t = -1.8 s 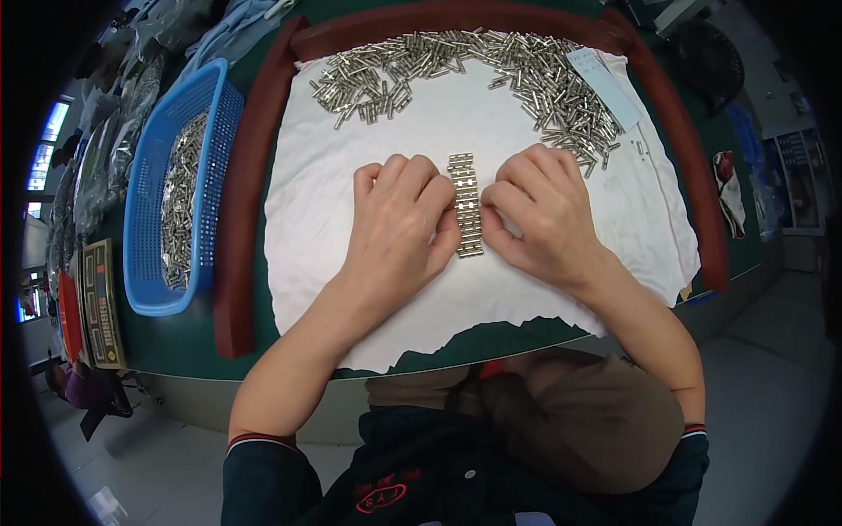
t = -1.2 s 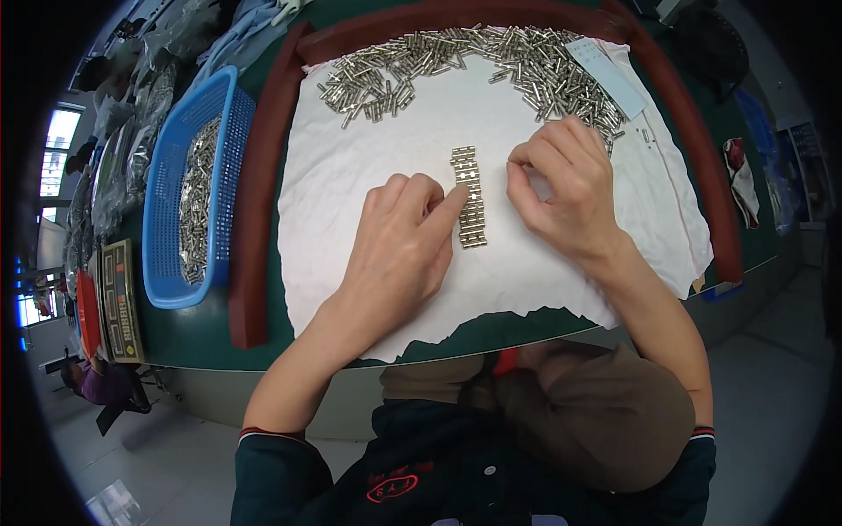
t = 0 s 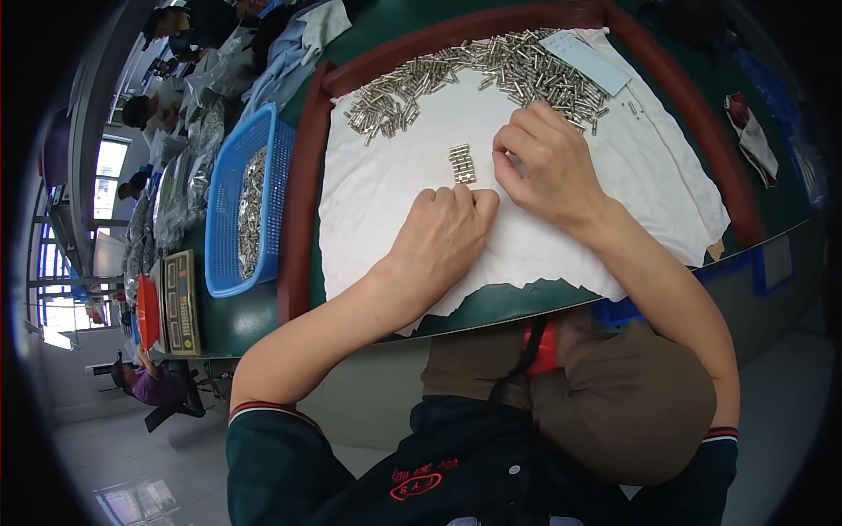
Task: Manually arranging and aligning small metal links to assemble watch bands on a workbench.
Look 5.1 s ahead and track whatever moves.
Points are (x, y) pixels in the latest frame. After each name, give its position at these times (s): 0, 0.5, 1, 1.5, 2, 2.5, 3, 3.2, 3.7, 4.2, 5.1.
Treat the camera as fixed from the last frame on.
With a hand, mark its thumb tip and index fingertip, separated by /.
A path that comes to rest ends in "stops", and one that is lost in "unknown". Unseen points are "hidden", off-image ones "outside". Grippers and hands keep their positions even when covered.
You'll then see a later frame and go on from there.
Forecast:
left hand: (459, 218)/(460, 213) (450, 220)/(449, 219) (442, 210)/(433, 206) (239, 201)/(226, 186) (409, 240)/(400, 235) (378, 186)/(378, 162) (457, 179)/(443, 162) (458, 170)/(446, 161) (449, 159)/(443, 153) (444, 161)/(443, 157) (289, 179)/(286, 165)
right hand: (499, 153)/(503, 152) (501, 154)/(505, 155) (499, 155)/(503, 155) (501, 156)/(503, 155) (502, 156)/(504, 156) (503, 156)/(507, 157) (501, 157)/(505, 157) (499, 157)/(503, 157) (501, 158)/(504, 157) (501, 163)/(504, 162) (515, 161)/(517, 160)

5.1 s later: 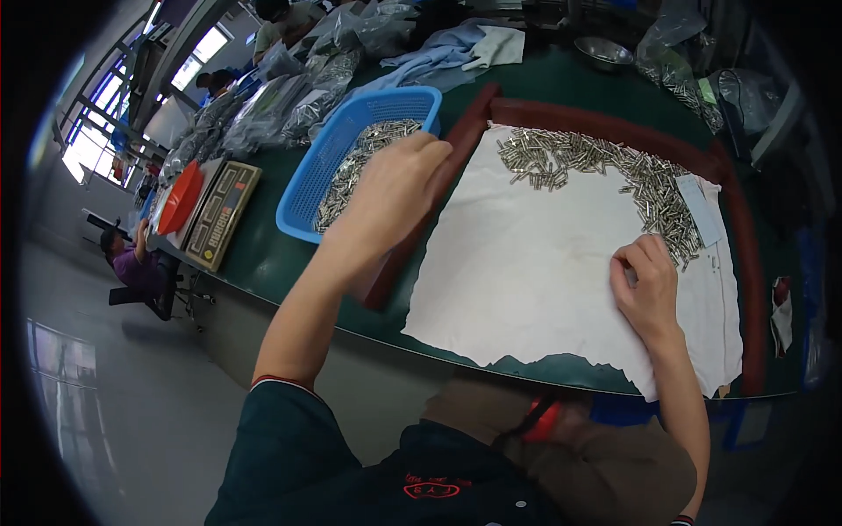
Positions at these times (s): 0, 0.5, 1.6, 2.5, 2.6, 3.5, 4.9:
bunch of loose metal links: (668, 221) (653, 224) (604, 230) (583, 204) stops
row of metal links: hidden hidden hidden (581, 256) (579, 255) (570, 266) (568, 273)
left hand: (434, 172)/(437, 158) (572, 319)/(577, 241) (554, 266)/(557, 210) (558, 250)/(552, 243) (556, 248)/(551, 241) (558, 246)/(559, 239) (547, 265)/(551, 257)
right hand: (616, 263)/(619, 264) (633, 252)/(667, 199) (562, 196)/(588, 168) (593, 268)/(591, 256) (592, 263)/(591, 246) (572, 279)/(580, 261) (587, 276)/(589, 270)

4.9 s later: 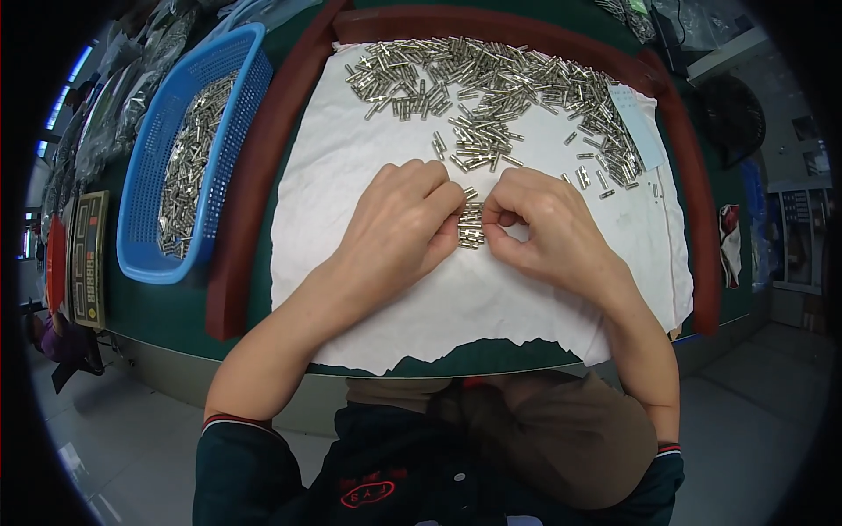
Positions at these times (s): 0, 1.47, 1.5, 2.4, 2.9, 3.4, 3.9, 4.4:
row of metal links: (470, 226) (467, 267) stops
small group of metal links: hidden hidden hidden (480, 185) (473, 199) (482, 199) (469, 220) (473, 223)
left hand: (440, 219)/(444, 211) (420, 225)/(442, 210) (421, 224)/(444, 207) (425, 212)/(451, 191) (457, 198)/(464, 179) (434, 190)/(434, 178) (451, 204)/(459, 194) (445, 207)/(461, 198)
right hand: (496, 225)/(498, 218) (521, 199)/(526, 198) (523, 195)/(526, 191) (501, 193)/(507, 185) (475, 214)/(491, 202) (477, 207)/(488, 192) (492, 205)/(498, 203) (496, 218)/(500, 214)

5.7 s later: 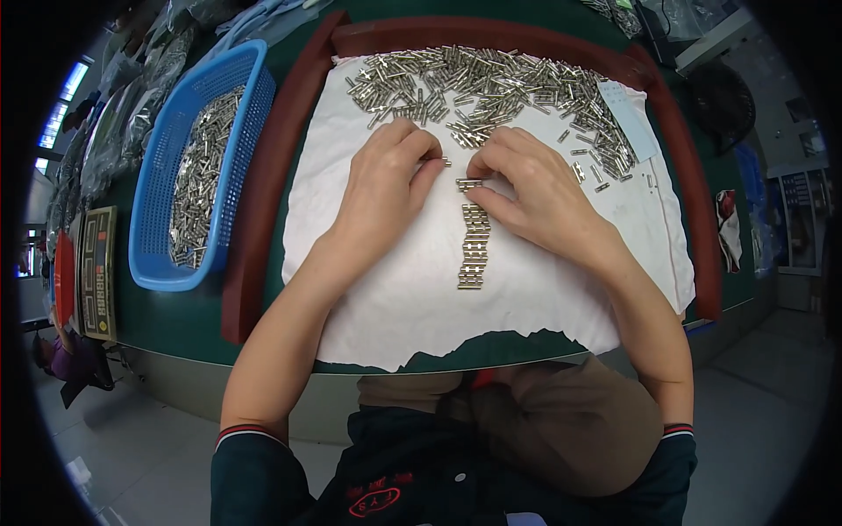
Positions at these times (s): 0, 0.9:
left hand: (427, 163)/(426, 156) (448, 171)/(452, 164)
right hand: (475, 190)/(480, 177) (494, 173)/(497, 168)

